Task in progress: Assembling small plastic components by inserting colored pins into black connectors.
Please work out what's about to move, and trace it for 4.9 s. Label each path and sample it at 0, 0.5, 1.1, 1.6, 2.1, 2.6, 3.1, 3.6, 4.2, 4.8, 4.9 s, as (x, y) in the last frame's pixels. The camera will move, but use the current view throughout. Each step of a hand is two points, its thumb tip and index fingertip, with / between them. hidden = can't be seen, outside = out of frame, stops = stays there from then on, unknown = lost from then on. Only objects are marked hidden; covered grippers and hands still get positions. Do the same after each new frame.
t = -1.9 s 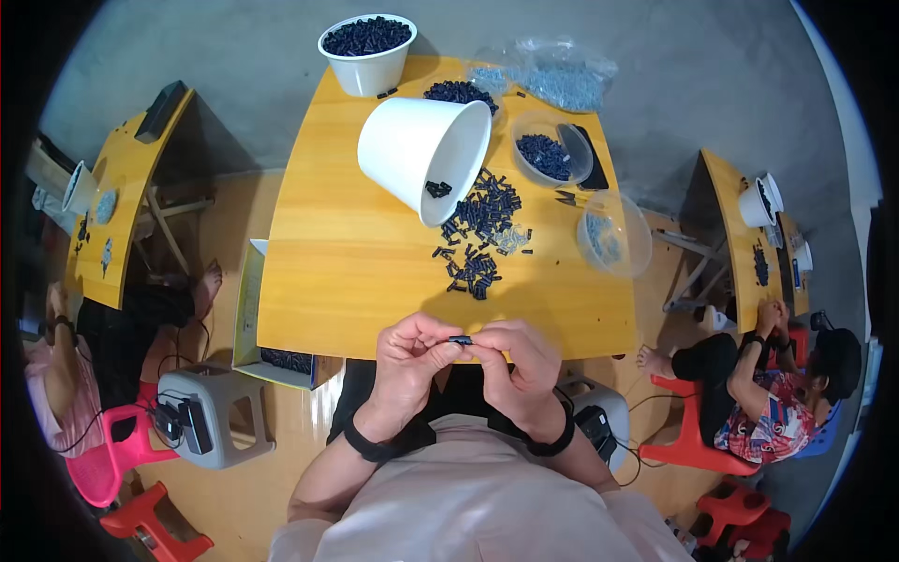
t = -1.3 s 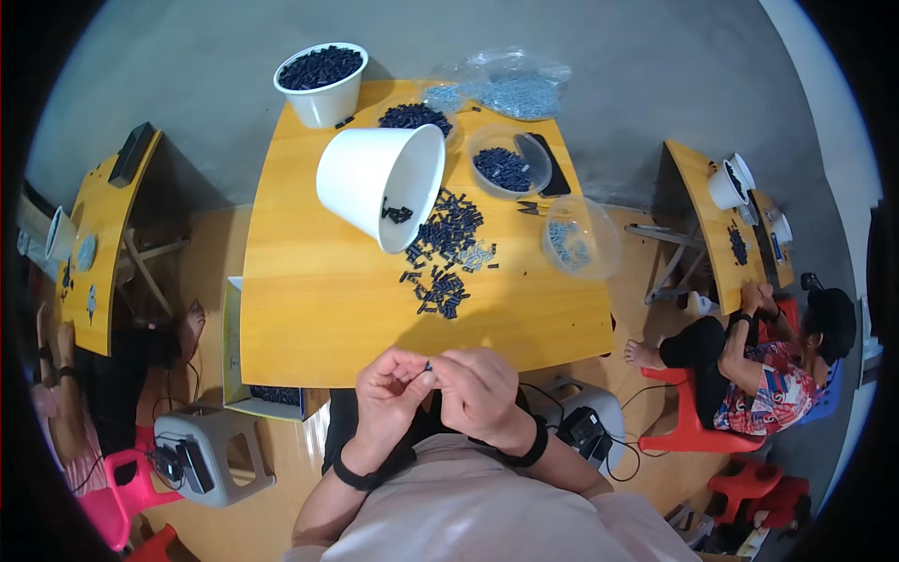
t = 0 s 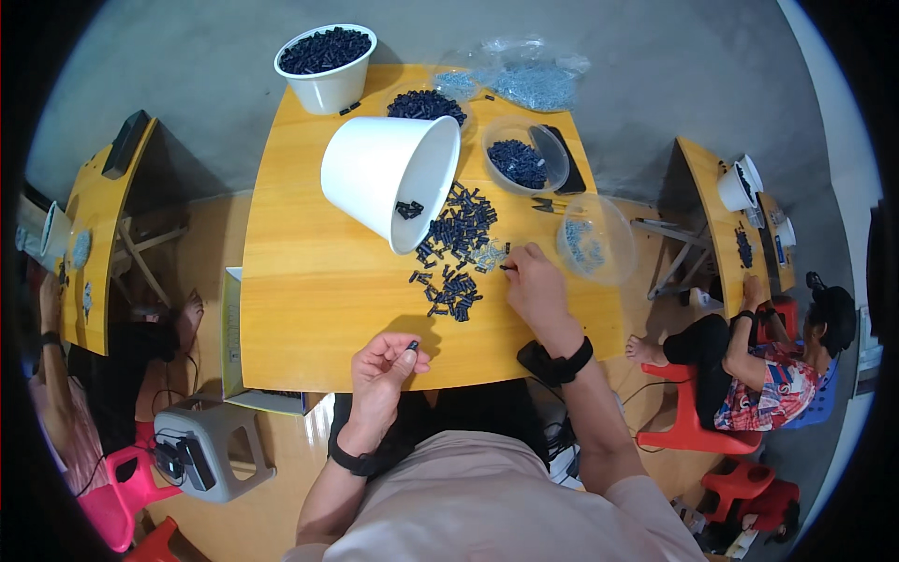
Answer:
black connector sleeve: (413, 346) (411, 346) (412, 346) (411, 347) (414, 348) (422, 366) (439, 384) (448, 392) (446, 400) (431, 360) (435, 358)
dark plastic pin: (507, 267) (497, 271) (502, 268) (506, 265) (514, 267) (441, 367) (453, 384) (458, 391) (456, 398) hidden hidden
left hand: (415, 350)/(417, 341) (413, 346)/(415, 342) (413, 348)/(415, 342) (411, 350)/(415, 345) (413, 350)/(417, 345) (421, 368)/(426, 359) (437, 385)/(445, 378) (445, 394)/(453, 387) (448, 399)/(451, 400) (436, 365)/(432, 364) (436, 359)/(432, 360)
right hand: (511, 275)/(512, 267) (497, 276)/(499, 269) (499, 278)/(502, 273) (522, 279)/(523, 270) (519, 268)/(519, 266) (450, 368)/(446, 365) (462, 383)/(460, 382) (473, 387)/(471, 388) (460, 394)/(461, 397) (444, 366)/(451, 365) (447, 359)/(450, 355)

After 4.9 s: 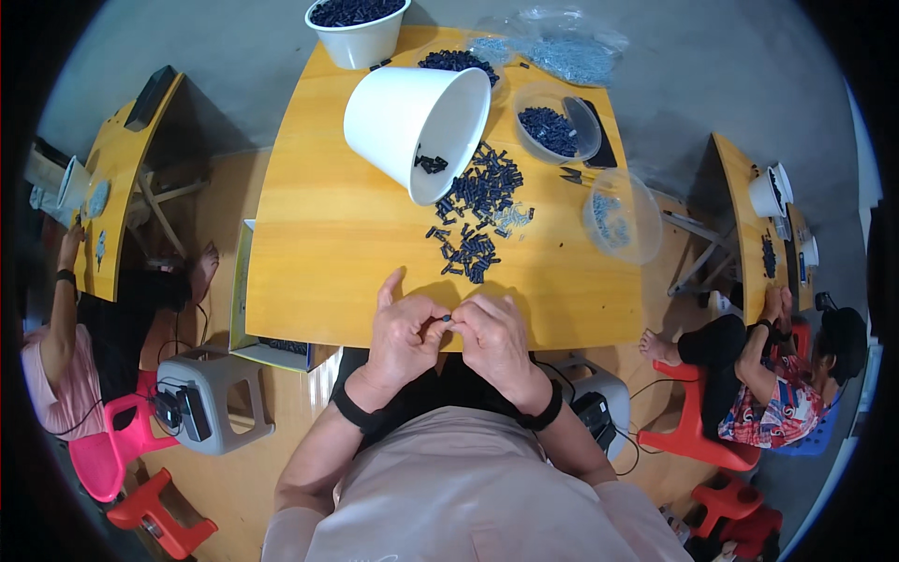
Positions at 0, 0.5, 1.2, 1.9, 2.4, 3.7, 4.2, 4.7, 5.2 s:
black connector sleeve: (445, 319) hidden hidden (424, 368) hidden hidden hidden hidden hidden
left hand: (446, 320)/(441, 320) (439, 321)/(436, 328) (437, 332)/(439, 332) (416, 366)/(421, 367) (321, 370)/(323, 375) (350, 309)/(356, 292) (427, 294)/(433, 287) stops
right hand: (457, 321)/(461, 317) (439, 321)/(457, 319) (446, 327)/(465, 329) (424, 377)/(412, 358) (370, 403)/(360, 373) (517, 244)/(518, 238) (517, 245)/(520, 241) (512, 249)/(518, 245) (509, 253)/(508, 247)

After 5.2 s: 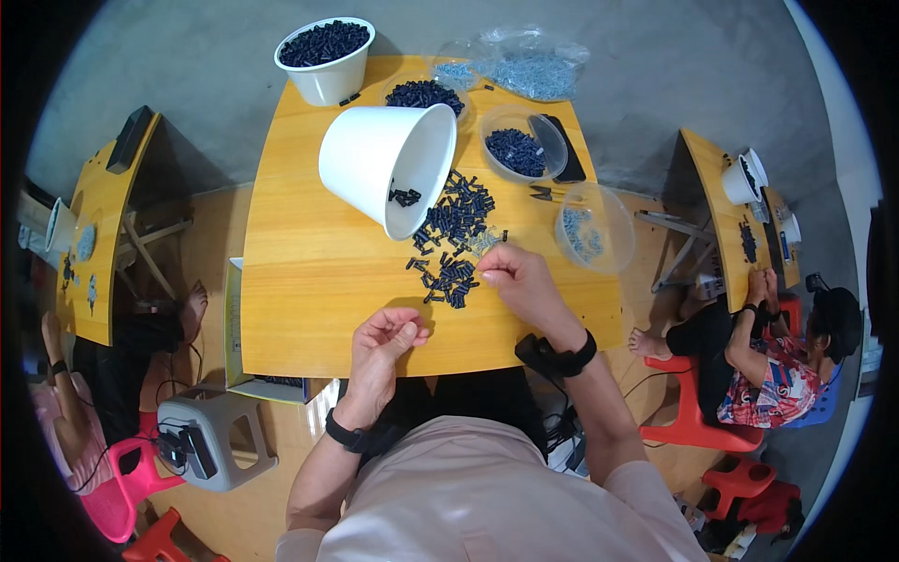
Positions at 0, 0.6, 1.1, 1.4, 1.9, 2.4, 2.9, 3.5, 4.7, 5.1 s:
tiny pale blue pin: (475, 271) (445, 323) (447, 330) (447, 327) hidden hidden hidden hidden hidden (461, 339)
black connector sleeve: hidden hidden hidden hidden hidden hidden hidden hidden (407, 331) (426, 344)
left hand: (412, 322)/(416, 315) (440, 327)/(441, 321) (440, 330)/(440, 325) (439, 327)/(440, 324) (432, 326)/(436, 332) (423, 326)/(433, 336) (374, 313)/(379, 310) (381, 318)/(381, 313) (395, 324)/(409, 324) (411, 337)/(427, 337)
right hand: (487, 275)/(485, 270) (450, 323)/(445, 315) (451, 324)/(452, 320) (451, 326)/(453, 321) (495, 280)/(497, 277) (437, 333)/(435, 328) (455, 253)/(448, 255) (438, 242)/(441, 241) (467, 316)/(452, 307) (462, 338)/(457, 326)

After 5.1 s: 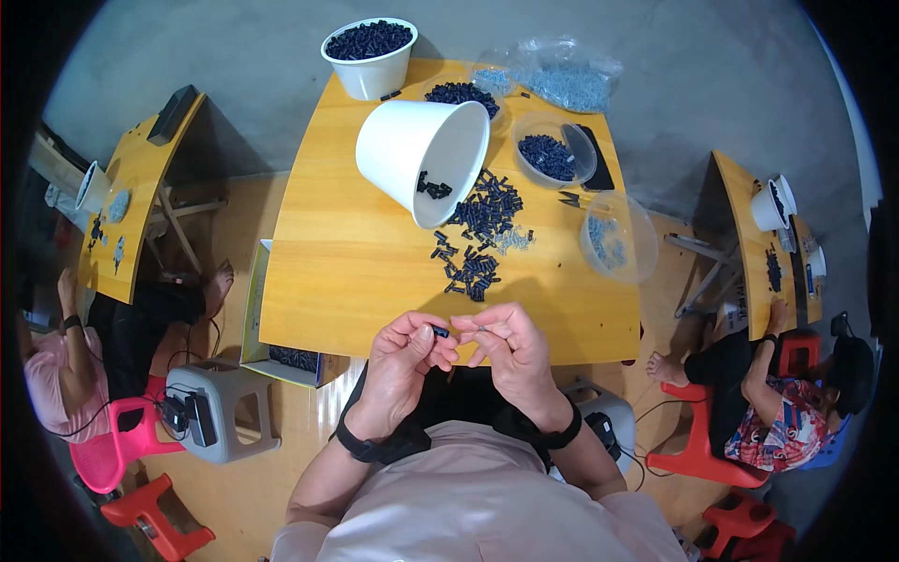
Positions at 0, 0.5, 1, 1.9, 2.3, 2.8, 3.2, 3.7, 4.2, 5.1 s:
tiny pale blue pin: (475, 332) (468, 343) (466, 350) hidden hidden hidden hidden hidden hidden hidden
black connector sleeve: (440, 332) (451, 339) (453, 345) (456, 341) (461, 348) (457, 360) (457, 353) (458, 355) (445, 348) (437, 322)
left hand: (426, 323)/(441, 325) (433, 333)/(450, 331) (438, 339)/(453, 335) (440, 337)/(455, 334) (454, 350)/(463, 342) (456, 361)/(457, 357) (452, 354)/(451, 354) (456, 359)/(455, 359) (445, 350)/(441, 353) (432, 320)/(434, 323)
right hand: (476, 330)/(473, 318) (474, 342)/(477, 331) (476, 345)/(473, 343) (476, 340)/(474, 336) (477, 338)/(477, 336) (468, 353)/(471, 348) (475, 345)/(477, 344) (474, 353)/(477, 356) (463, 362)/(458, 347) (499, 293)/(501, 288)

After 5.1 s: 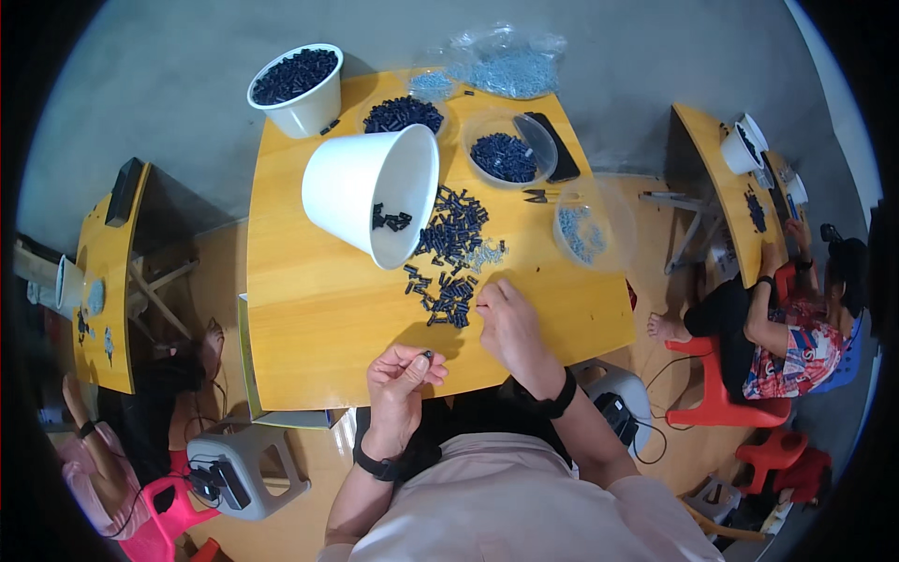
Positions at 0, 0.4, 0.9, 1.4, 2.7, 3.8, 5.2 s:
black connector sleeve: (427, 355) (409, 353) (416, 360) (422, 368) (433, 374) hidden hidden
left hand: (421, 355)/(425, 357) (402, 353)/(408, 352) (406, 363)/(413, 363) (412, 369)/(421, 365) (428, 374)/(429, 375) (436, 364)/(435, 368) (423, 392)/(422, 390)
right hand: (484, 308)/(484, 303) (467, 470)/(444, 467) outside (448, 377)/(444, 369) (446, 369)/(446, 369) (439, 371)/(452, 364) (425, 404)/(417, 391)

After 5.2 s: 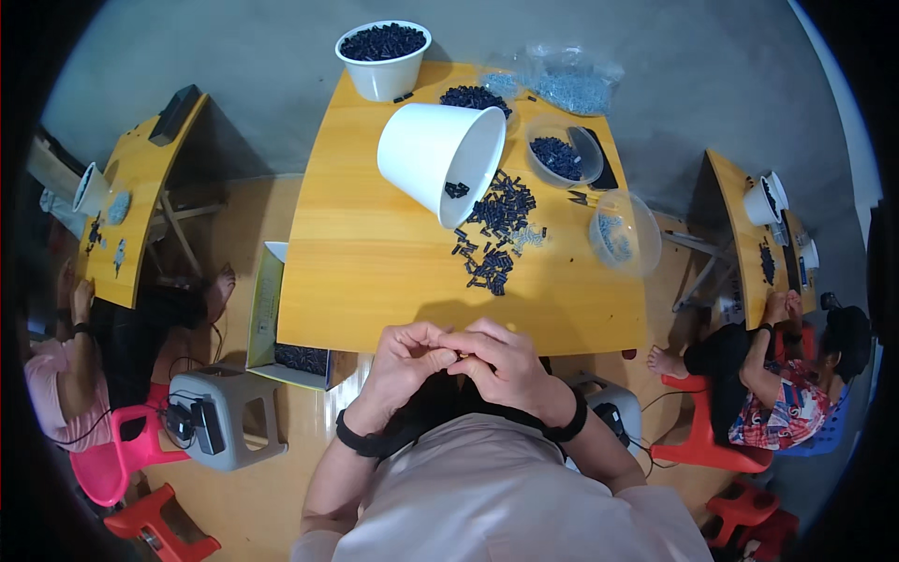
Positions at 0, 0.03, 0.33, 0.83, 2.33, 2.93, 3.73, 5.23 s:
black connector sleeve: hidden hidden hidden hidden hidden hidden (459, 250) (479, 342)
left hand: (452, 350)/(453, 347) (449, 357)/(452, 352) (416, 387)/(429, 383) (279, 373)/(282, 375) (463, 306)/(462, 301) (454, 307)/(453, 302) (451, 303)/(453, 295) (470, 340)/(468, 337)
right hand: (453, 361)/(452, 344) (450, 366)/(445, 349) (435, 395)/(422, 381) (438, 359)/(439, 348) (559, 260)/(565, 255) (494, 251)/(494, 250) (475, 245)/(476, 243) (499, 338)/(501, 339)

